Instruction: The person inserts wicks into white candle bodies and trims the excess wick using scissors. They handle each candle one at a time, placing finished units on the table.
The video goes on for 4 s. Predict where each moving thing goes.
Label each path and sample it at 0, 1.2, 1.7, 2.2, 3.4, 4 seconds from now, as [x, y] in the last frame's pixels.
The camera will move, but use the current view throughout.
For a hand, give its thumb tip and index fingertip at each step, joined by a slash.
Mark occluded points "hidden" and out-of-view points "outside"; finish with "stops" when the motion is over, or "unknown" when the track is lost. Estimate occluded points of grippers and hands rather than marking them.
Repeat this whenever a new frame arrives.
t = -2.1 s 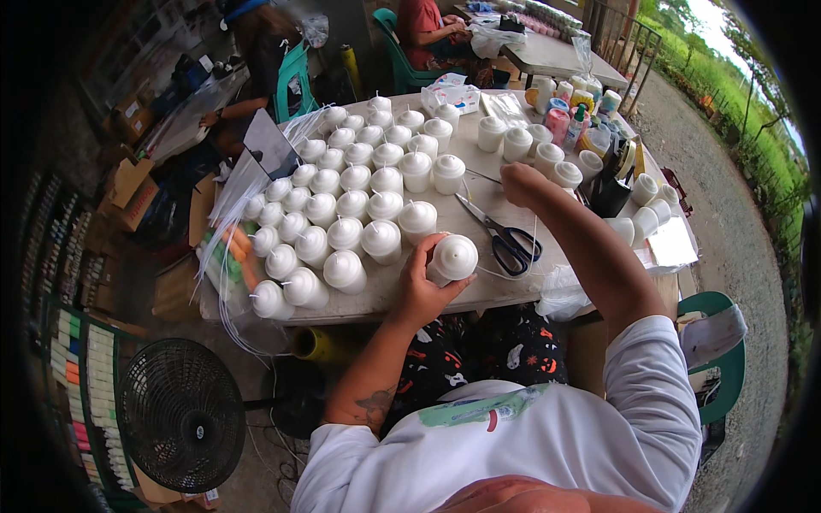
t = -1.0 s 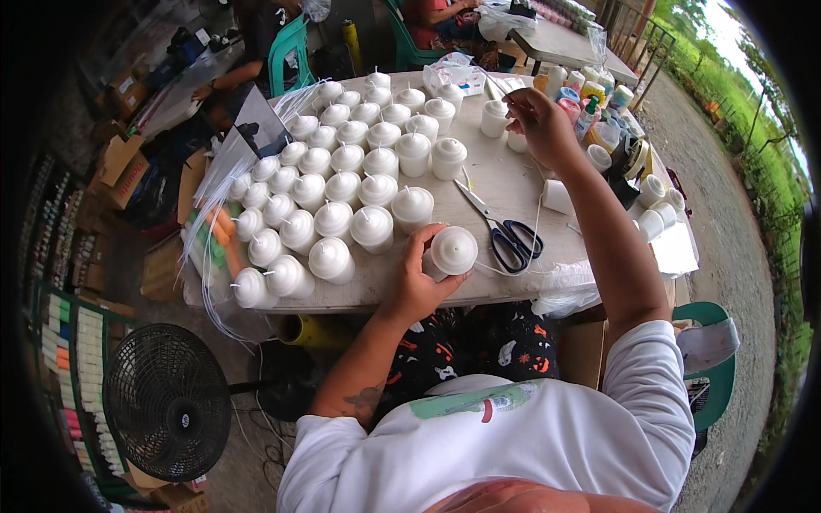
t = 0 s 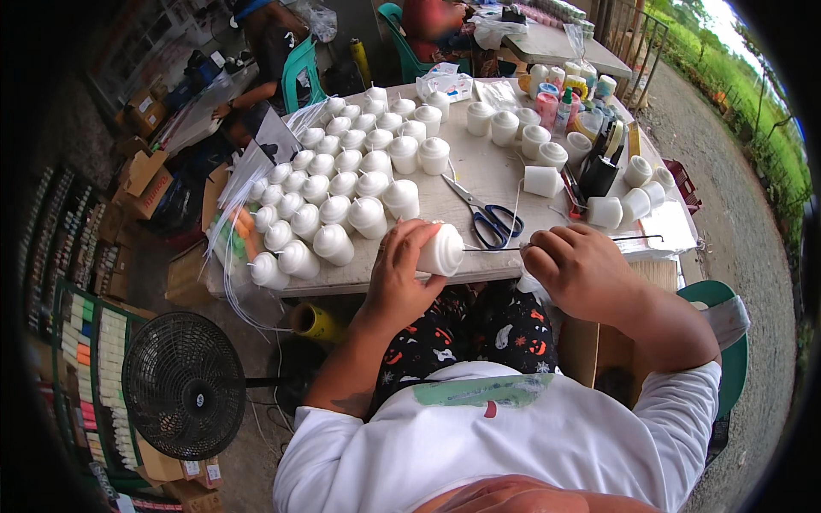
white candle: [436, 249] [410, 252] [414, 224] [414, 224] [422, 226] [439, 226]
thin metal rod: [552, 244] [486, 133] stops
white wick string: hidden [468, 245] [492, 243] [481, 255] [468, 231] [473, 231]
left hand: [442, 271]/[436, 224] [430, 272]/[401, 230] [476, 258]/[480, 236] [449, 263]/[440, 265] [430, 243]/[417, 207] [439, 247]/[440, 209]
right hand: [527, 278]/[532, 266] [484, 267]/[485, 251] [505, 249]/[507, 243] [510, 257]/[511, 252] [507, 243]/[506, 232] [498, 247]/[496, 238]

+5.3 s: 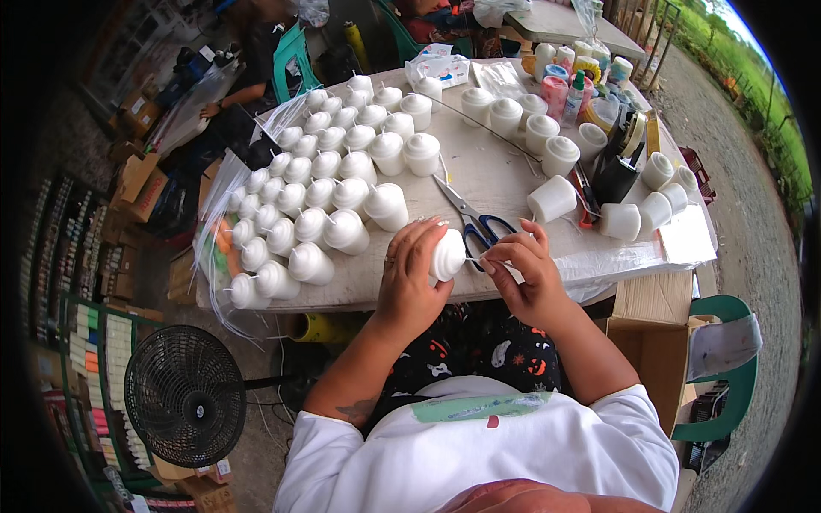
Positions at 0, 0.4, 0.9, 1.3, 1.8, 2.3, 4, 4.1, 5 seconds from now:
white candle: [444, 254] [447, 253] [455, 253] [451, 256] [440, 271] [471, 280] [503, 263] stops
white wick string: [472, 259] [474, 260] [473, 260] [473, 262] [460, 264] [449, 266] [479, 252] [479, 252] [504, 276]
left hand: [443, 271]/[445, 225] [449, 270]/[448, 227] [455, 269]/[455, 227] [452, 275]/[453, 228] [466, 281]/[421, 203] [450, 277]/[441, 269] [453, 267]/[451, 261] [455, 267]/[453, 260] [488, 280]/[487, 278]
right hand: [489, 269]/[486, 261] [486, 269]/[487, 261] [481, 267]/[485, 259] [484, 266]/[479, 258] [481, 277]/[459, 227] [478, 276]/[478, 234] [507, 202]/[509, 197] [509, 201]/[511, 196] [506, 289]/[504, 276]

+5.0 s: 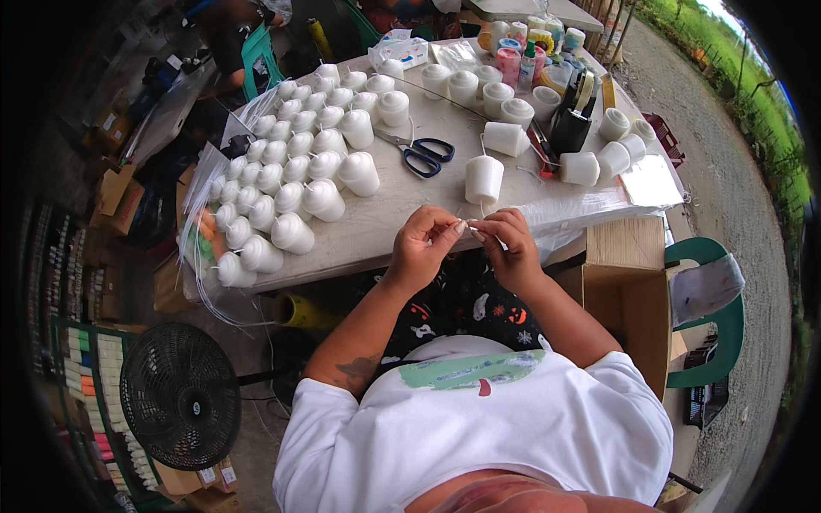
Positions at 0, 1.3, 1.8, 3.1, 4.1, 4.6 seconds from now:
white wick string: [472, 223] [498, 218] [505, 216] [515, 226] [494, 226] [495, 223]
left hand: [458, 230]/[457, 227] [490, 227]/[491, 212] [503, 228]/[507, 203] [505, 225]/[501, 223] [493, 213]/[488, 217] [492, 215]/[489, 214]
right hand: [476, 238]/[472, 225] [497, 234]/[497, 223] [509, 234]/[508, 223] [523, 233]/[524, 229] [499, 228]/[493, 231] [499, 227]/[491, 231]

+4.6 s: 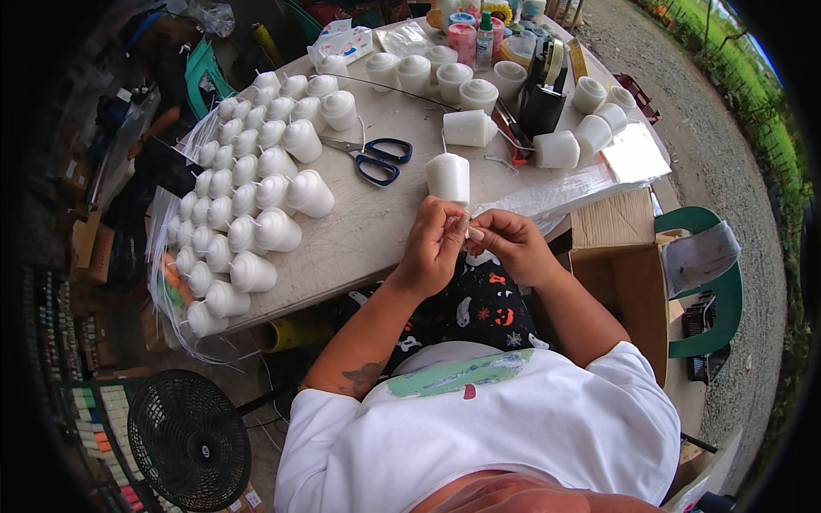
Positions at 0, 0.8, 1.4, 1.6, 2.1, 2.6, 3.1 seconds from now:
right hand: [473, 232]/[465, 235] [467, 234]/[465, 234] [471, 234]/[461, 233] [468, 240]/[469, 231] [475, 230]/[465, 232] [472, 228]/[461, 230] [479, 232]/[483, 221]

